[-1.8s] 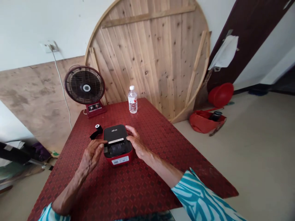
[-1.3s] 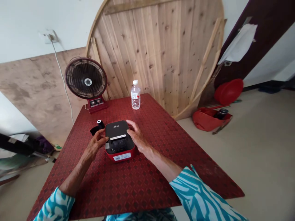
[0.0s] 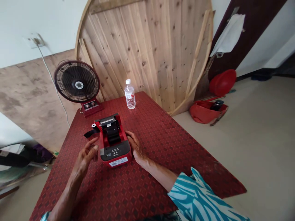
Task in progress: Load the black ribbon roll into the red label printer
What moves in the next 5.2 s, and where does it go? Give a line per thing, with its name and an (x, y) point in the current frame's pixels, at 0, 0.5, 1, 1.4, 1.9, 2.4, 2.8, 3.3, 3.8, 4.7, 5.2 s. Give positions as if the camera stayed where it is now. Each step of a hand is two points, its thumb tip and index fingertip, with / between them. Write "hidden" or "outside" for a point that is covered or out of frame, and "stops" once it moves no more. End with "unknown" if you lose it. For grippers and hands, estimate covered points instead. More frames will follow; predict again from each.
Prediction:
black ribbon roll with white core: (114, 138) (115, 139) (87, 131) (75, 128) (85, 130) stops
black ribbon roll with white core: (94, 128) (94, 128) (94, 128) (94, 128) (94, 128) (94, 127) (80, 143) (112, 138) (115, 139) (114, 141) (116, 150)
left hand: (97, 145)/(97, 138) (114, 137)/(116, 135) (87, 135)/(86, 130) (77, 127)/(75, 123) (84, 127)/(85, 122) (94, 128)/(94, 126) (73, 145)/(79, 137) (115, 141)/(117, 135) (117, 141)/(119, 140) (115, 156)/(118, 156) (112, 161)/(116, 159)
right hand: (128, 136)/(124, 132) (128, 136)/(124, 132) (128, 136)/(124, 132) (128, 137)/(125, 132) (128, 136)/(125, 132) (128, 136)/(125, 133) (128, 136)/(124, 132) (128, 136)/(124, 132) (128, 136)/(124, 132) (127, 121)/(123, 118) (124, 134)/(122, 129)

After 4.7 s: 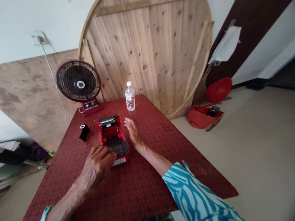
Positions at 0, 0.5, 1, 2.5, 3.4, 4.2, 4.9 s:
black ribbon roll with white core: (113, 141) (115, 150) (114, 151) (114, 151) (114, 139) (114, 140) (94, 128)
left hand: (114, 155)/(117, 156) (111, 160)/(115, 159) (103, 141)/(100, 134) (102, 150)/(102, 140) (110, 134)/(115, 134) (112, 142)/(118, 137) (96, 128)/(96, 126)
right hand: (126, 122)/(123, 119) (123, 134)/(121, 130) (124, 135)/(122, 128) (128, 137)/(124, 132) stops

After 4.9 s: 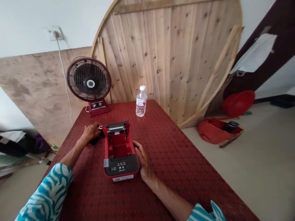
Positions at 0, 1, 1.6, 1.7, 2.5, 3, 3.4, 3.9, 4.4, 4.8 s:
black ribbon roll with white core: hidden (90, 143) (120, 149) (122, 148) (126, 155) (124, 168) (120, 162) stops
left hand: (101, 131)/(101, 128) (89, 144)/(92, 135) (120, 149)/(122, 146) (121, 148)/(123, 145) (120, 175)/(123, 172) (117, 177)/(122, 173) (107, 146)/(103, 136) (104, 151)/(106, 141) (106, 159)/(105, 142) (107, 160)/(107, 144)
right hand: (136, 147)/(132, 142) (136, 146)/(131, 140) (136, 146)/(131, 140) (136, 146)/(131, 140) (136, 139)/(132, 133) (131, 140)/(129, 139) (131, 143)/(131, 135) (136, 143)/(131, 138) stops

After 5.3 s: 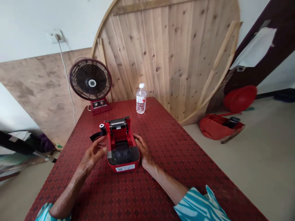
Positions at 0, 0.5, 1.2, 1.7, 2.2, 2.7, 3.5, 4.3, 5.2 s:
black ribbon roll with white core: (122, 145) (122, 145) (122, 145) (122, 145) (122, 145) (123, 144) (101, 129) (87, 140) (87, 140)
black ribbon roll with white core: (102, 129) (102, 127) (96, 146) (96, 139) (99, 129) (100, 128) (100, 128) (100, 128) (93, 132)
left hand: (103, 146)/(103, 136) (104, 129)/(104, 124) (94, 142)/(103, 137) (94, 139)/(97, 133) (102, 129)/(101, 126) (119, 142)/(123, 141) (98, 133)/(101, 122) (96, 127)/(97, 125) (91, 132)/(96, 123)

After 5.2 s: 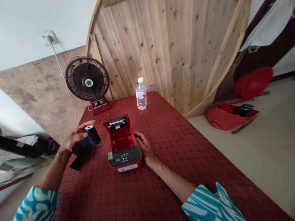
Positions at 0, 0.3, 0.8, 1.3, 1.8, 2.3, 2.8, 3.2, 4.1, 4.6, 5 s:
black ribbon roll with white core: (92, 134) (121, 147) (116, 146) (119, 144) (124, 140) (125, 143) (125, 143) (122, 145) (122, 154) stops
left hand: (89, 134)/(95, 124) (120, 149)/(123, 143) (112, 140)/(122, 140) (120, 142)/(124, 137) (123, 142)/(126, 138) (122, 150)/(125, 148) (127, 157)/(130, 157) (119, 167)/(131, 162) (113, 170)/(123, 164) (112, 142)/(109, 132) (107, 145)/(109, 135)

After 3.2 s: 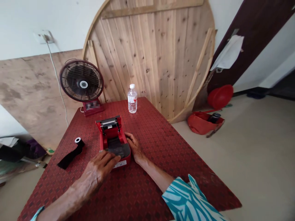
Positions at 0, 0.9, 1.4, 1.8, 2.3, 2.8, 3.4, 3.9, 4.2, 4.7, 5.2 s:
black ribbon roll with white core: (114, 142) (113, 150) (113, 150) (113, 150) (113, 150) (113, 150) (113, 150) (117, 139) (118, 139) (92, 124) (97, 129)
left hand: (111, 162)/(122, 158) (105, 165)/(114, 159) (105, 141)/(101, 131) (100, 143)/(101, 134) (102, 149)/(103, 135) (102, 150)/(103, 135) (107, 137)/(110, 134) (114, 139)/(117, 140) (114, 142)/(118, 141) (90, 127)/(90, 122) (87, 130)/(86, 126)

